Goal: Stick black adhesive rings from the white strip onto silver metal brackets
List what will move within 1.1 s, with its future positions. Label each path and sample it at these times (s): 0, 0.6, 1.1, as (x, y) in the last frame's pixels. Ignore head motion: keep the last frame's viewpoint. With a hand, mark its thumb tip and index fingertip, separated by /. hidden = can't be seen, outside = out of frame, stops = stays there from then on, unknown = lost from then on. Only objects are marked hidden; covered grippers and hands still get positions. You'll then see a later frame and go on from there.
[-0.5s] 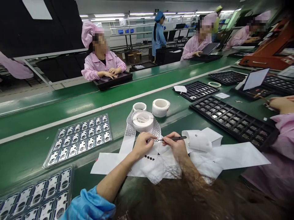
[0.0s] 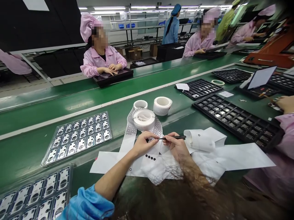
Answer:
black adhesive ring: (158, 139) (159, 138) (163, 136)

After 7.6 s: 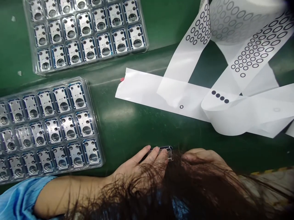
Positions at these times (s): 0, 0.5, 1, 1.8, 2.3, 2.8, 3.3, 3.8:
black tweezers: hidden hidden hidden (235, 42) (244, 40) (246, 39) stops
silver metal bracket: (162, 153) (160, 157) (159, 161) hidden hidden hidden hidden hidden
left hand: (156, 175)/(165, 160) (162, 179)/(168, 159) (174, 105)/(170, 93) (193, 39)/(181, 46) (190, 42)/(179, 49) stops

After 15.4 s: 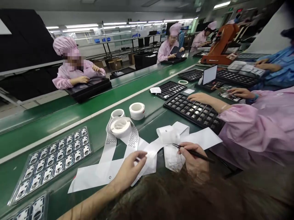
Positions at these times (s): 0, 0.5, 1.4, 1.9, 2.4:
black tweezers: (194, 153) (184, 134) (183, 136) stops
left hand: (146, 155)/(146, 152) (168, 130)/(164, 128) (166, 131)/(164, 131) stops
right hand: (179, 149)/(184, 151) (175, 131)/(177, 131) (175, 134)/(176, 135) stops

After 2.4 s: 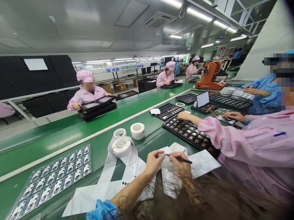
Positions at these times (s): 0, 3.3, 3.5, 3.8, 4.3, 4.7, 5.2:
black tweezers: (179, 159) hidden outside outside outside stops
left hand: (163, 153)/(162, 152) outside outside outside outside outside outside

